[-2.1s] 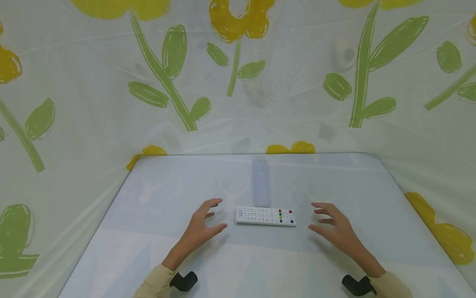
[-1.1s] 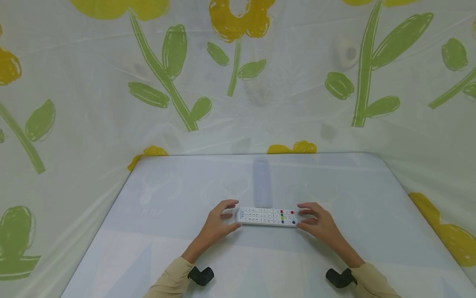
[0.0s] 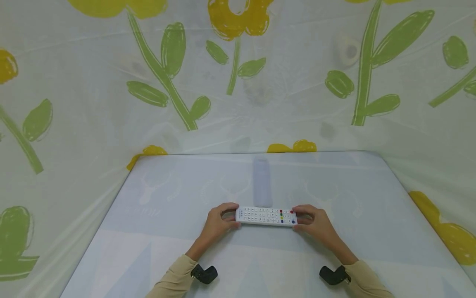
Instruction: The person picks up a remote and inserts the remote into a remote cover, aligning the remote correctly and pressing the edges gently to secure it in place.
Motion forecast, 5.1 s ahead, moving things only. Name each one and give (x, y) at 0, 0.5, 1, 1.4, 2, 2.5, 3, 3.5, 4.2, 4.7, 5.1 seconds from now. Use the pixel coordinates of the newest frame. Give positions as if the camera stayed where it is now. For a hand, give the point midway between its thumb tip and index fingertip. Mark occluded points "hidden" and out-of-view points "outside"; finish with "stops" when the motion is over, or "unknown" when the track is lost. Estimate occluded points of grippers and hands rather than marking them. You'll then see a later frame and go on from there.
white remote control: (266, 216) (267, 216) (266, 215) (267, 213) (267, 210) (269, 210) (270, 209) (270, 207) (267, 201) stops
left hand: (237, 217) (238, 217) (236, 218) (236, 218) (235, 215) (237, 217) (243, 220) (250, 224) (257, 221) (263, 221) (270, 222)
right hand: (292, 220) (292, 218) (291, 215) (292, 213) (295, 210) (297, 208) (298, 199) (292, 193) (278, 193) (274, 197) (273, 198)

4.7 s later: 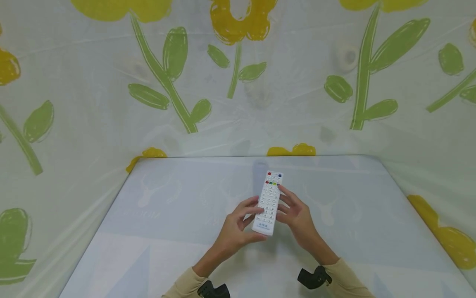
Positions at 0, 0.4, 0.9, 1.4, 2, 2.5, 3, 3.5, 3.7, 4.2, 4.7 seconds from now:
white remote control: (268, 203) (271, 203) (269, 205) (269, 205) (269, 202) (270, 197) (268, 179) (268, 163) (268, 158) (268, 151) (267, 146)
left hand: (263, 224) (271, 225) (262, 210) (261, 203) (260, 199) (260, 196) (261, 182) (260, 166) (259, 162) (259, 152) (260, 147)
right hand: (275, 200) (273, 200) (274, 204) (272, 203) (271, 200) (272, 198) (273, 185) (273, 170) (272, 165) (272, 155) (272, 149)

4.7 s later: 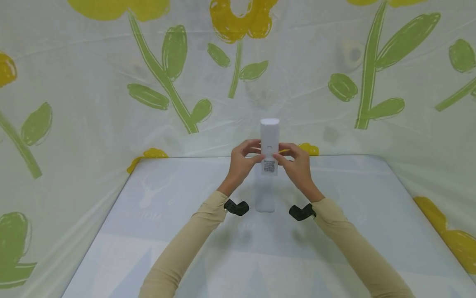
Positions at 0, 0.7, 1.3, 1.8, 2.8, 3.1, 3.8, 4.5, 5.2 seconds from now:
white remote control: (269, 147) (269, 144) (267, 144) (266, 148) (262, 152) (260, 152) stops
left hand: (261, 148) (261, 145) (260, 145) (261, 151) (255, 153) (254, 153) (250, 154) stops
right hand: (274, 150) (272, 146) (270, 144) (269, 146) (266, 168) (267, 172) (268, 176) (267, 177) (267, 170)

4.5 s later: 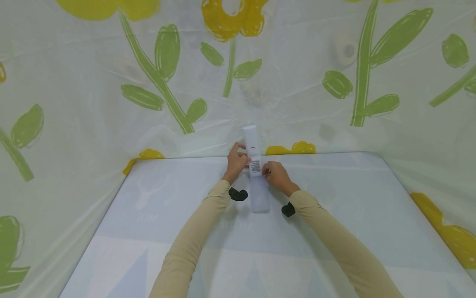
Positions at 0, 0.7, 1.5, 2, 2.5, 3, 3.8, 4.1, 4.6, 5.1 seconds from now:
translucent remote cover: (259, 189) (260, 190) (260, 192) (259, 193) (260, 193) (259, 194) (255, 195) stops
left hand: (245, 153) (247, 155) (250, 156) (249, 165) stops
right hand: (263, 176) (263, 169) (261, 166) (262, 167) (262, 166) (263, 166) (261, 165) (260, 165) stops

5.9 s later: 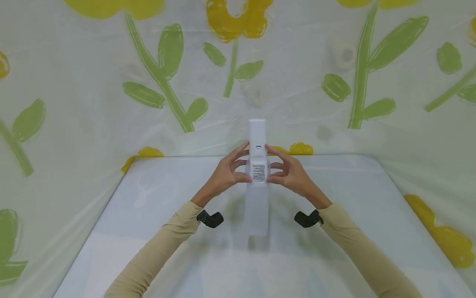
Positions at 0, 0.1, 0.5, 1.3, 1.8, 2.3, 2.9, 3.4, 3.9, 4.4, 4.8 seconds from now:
white remote control: (258, 151) (259, 151) (259, 151) (257, 152) (258, 153) (257, 156) (257, 158) stops

